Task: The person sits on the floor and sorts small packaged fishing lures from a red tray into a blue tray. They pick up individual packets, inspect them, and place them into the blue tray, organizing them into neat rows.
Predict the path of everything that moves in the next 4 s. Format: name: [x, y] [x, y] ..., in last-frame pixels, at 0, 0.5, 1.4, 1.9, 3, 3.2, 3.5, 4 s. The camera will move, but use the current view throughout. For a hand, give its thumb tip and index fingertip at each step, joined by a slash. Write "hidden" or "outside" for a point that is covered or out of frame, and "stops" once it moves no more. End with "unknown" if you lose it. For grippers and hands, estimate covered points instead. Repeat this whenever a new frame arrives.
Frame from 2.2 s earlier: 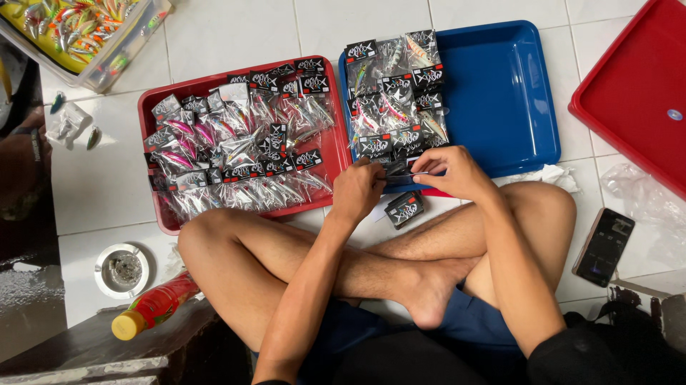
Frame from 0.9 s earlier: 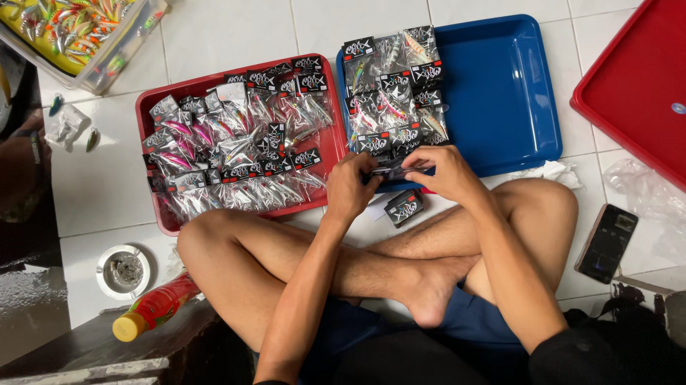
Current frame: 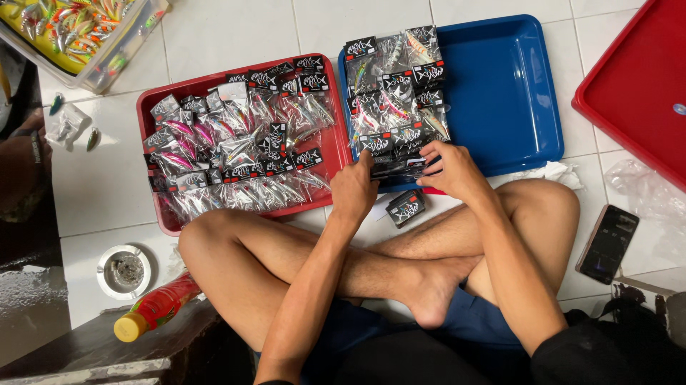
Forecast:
left hand: [374, 184]/[368, 168] [373, 185]/[369, 170] [374, 183]/[368, 167] [382, 151]/[348, 133] [369, 97]/[347, 87] [366, 96]/[347, 87] [354, 97]/[340, 88] [355, 103]/[344, 88]
right hand: [420, 185]/[423, 156] [417, 184]/[421, 158] [405, 157]/[422, 122] [405, 160]/[426, 123] [397, 132]/[420, 96] stops

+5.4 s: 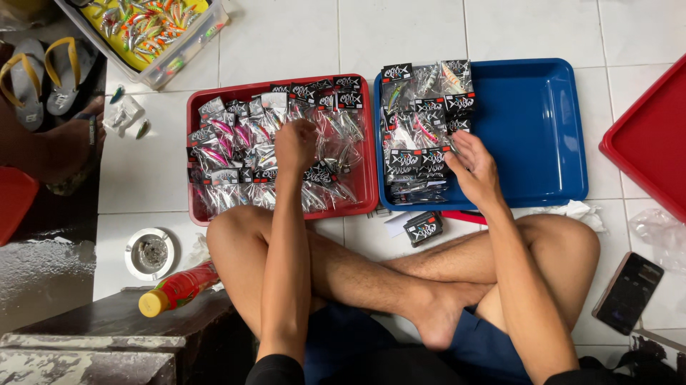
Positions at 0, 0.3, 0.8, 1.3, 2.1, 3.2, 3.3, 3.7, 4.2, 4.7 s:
clear lure packet with black header: [324, 153] [332, 155] [333, 153] [413, 174] [427, 200] [429, 192] [429, 193] [429, 191] [422, 191] [422, 191]
clear lure packet with black header: hidden hidden hidden hidden [345, 171] [345, 171] [345, 171] [345, 171] [349, 166] [341, 158]
left hand: [319, 135]/[319, 132] [330, 149]/[323, 145] [333, 147]/[323, 142] [403, 182]/[410, 163] [405, 211]/[408, 197] [403, 203]/[404, 201] [403, 203]/[405, 201] [404, 202]/[406, 199] [356, 159]/[336, 151] [345, 166]/[337, 155]
right hand: [443, 155]/[457, 131] [446, 157]/[458, 134] [445, 156]/[456, 134] [431, 185]/[435, 160] [449, 204]/[448, 193] [448, 207]/[448, 197] [446, 207]/[448, 197] [452, 204]/[448, 200] [457, 189]/[455, 182] [464, 182]/[460, 175]

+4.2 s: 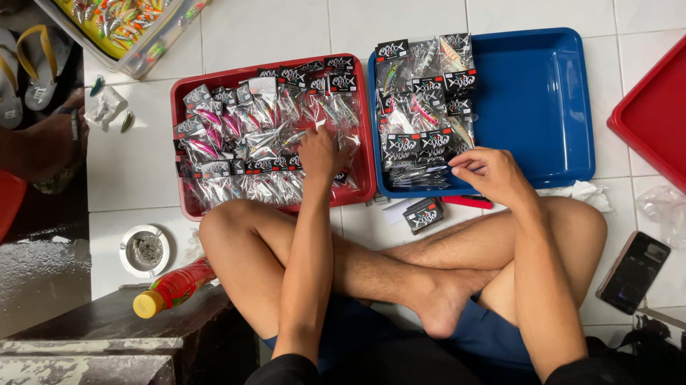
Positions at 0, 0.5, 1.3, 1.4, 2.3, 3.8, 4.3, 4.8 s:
clear lure packet with black header: [341, 153] [332, 145] [437, 167] [438, 176] [428, 181] [427, 181] [425, 179] [421, 176]
left hand: [349, 145]/[327, 138] [337, 153]/[328, 142] [426, 177]/[406, 170] [417, 194]/[409, 189] [403, 195]/[402, 191] [401, 195]/[398, 193] [399, 195]/[394, 183] [397, 193]/[390, 178]
right hand: [454, 173]/[452, 166] [461, 165]/[456, 157] [444, 170]/[448, 169] [449, 179]/[453, 175] [440, 195]/[440, 186] [447, 194]/[448, 189] [458, 176]/[457, 169] [450, 175]/[445, 174]

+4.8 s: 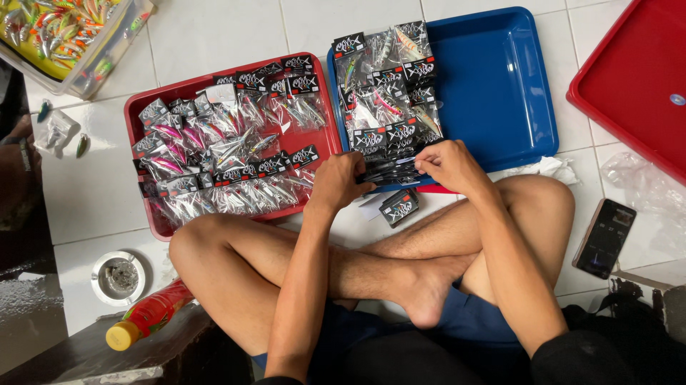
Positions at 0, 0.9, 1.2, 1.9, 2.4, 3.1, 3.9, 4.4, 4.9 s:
silver lure packet with black header: hidden [239, 150] [239, 150] [243, 148] [245, 146] [411, 151] [448, 155] [443, 159] [440, 158]
left hand: [369, 189]/[360, 175] [385, 154]/[376, 127] [385, 151]/[371, 126] [278, 144]/[260, 135] [229, 153]/[227, 144] [402, 155]/[389, 144] [362, 142]/[354, 133] [308, 130]/[303, 124] [261, 139]/[253, 135]
right hand: [419, 165]/[414, 164] [400, 144]/[397, 115] [397, 148]/[398, 118] [407, 139]/[410, 108] [430, 127]/[439, 97] [420, 156]/[427, 138] [454, 157]/[458, 144] [453, 155]/[460, 139] [453, 142]/[463, 127]

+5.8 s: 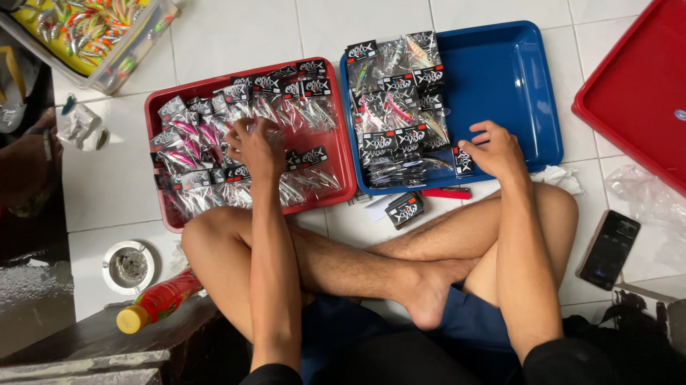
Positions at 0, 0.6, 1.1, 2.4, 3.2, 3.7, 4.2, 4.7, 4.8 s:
yellowish lure packet with black header: [257, 144] [328, 146] [414, 154] [449, 157] [447, 162] [444, 163] [444, 163] [444, 163] hidden
striped lure packet with black header: hidden hidden [257, 145] [257, 145] [257, 145] [254, 146] [252, 147] [326, 134] [350, 140]
left hand: [284, 139]/[275, 131] [312, 130]/[303, 123] [409, 155]/[397, 143] [392, 151]/[394, 152] [318, 129]/[326, 128] [273, 143]/[249, 138] [266, 147]/[255, 147] [300, 133]/[310, 130] [329, 137]/[337, 130]
right hand: [464, 145]/[473, 131] [471, 122]/[470, 114] [461, 134]/[432, 140] [457, 154]/[462, 151] [456, 167]/[468, 143] [455, 152]/[471, 140] [466, 141]/[477, 126] [458, 127]/[456, 121] [446, 132]/[439, 127]

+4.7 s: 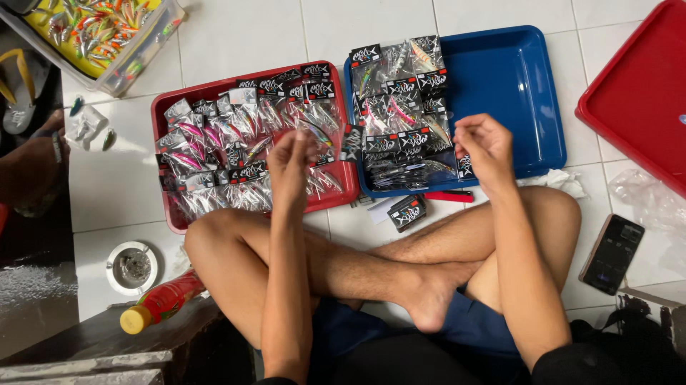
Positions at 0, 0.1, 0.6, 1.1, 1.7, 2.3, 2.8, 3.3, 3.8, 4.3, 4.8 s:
striped lure packet with black header: [327, 137] [351, 143] [417, 156] [421, 151] [454, 161] [456, 164] [453, 164] stops
left hand: [301, 136]/[311, 133] [330, 140]/[338, 133] [401, 169]/[391, 157] [417, 179]/[425, 189] [404, 161]/[402, 154] [403, 163]/[400, 156] [401, 163]/[400, 155] [365, 149]/[361, 141] [288, 168]/[265, 150] [269, 151]/[252, 143] [254, 151]/[253, 144]
right hand: [457, 130]/[456, 124] [446, 135]/[438, 131] [424, 188]/[420, 150] [423, 175]/[416, 133] [467, 160]/[460, 140] [475, 162]/[468, 150] [467, 162]/[470, 148] [470, 161]/[477, 148] [469, 158]/[473, 144] stops

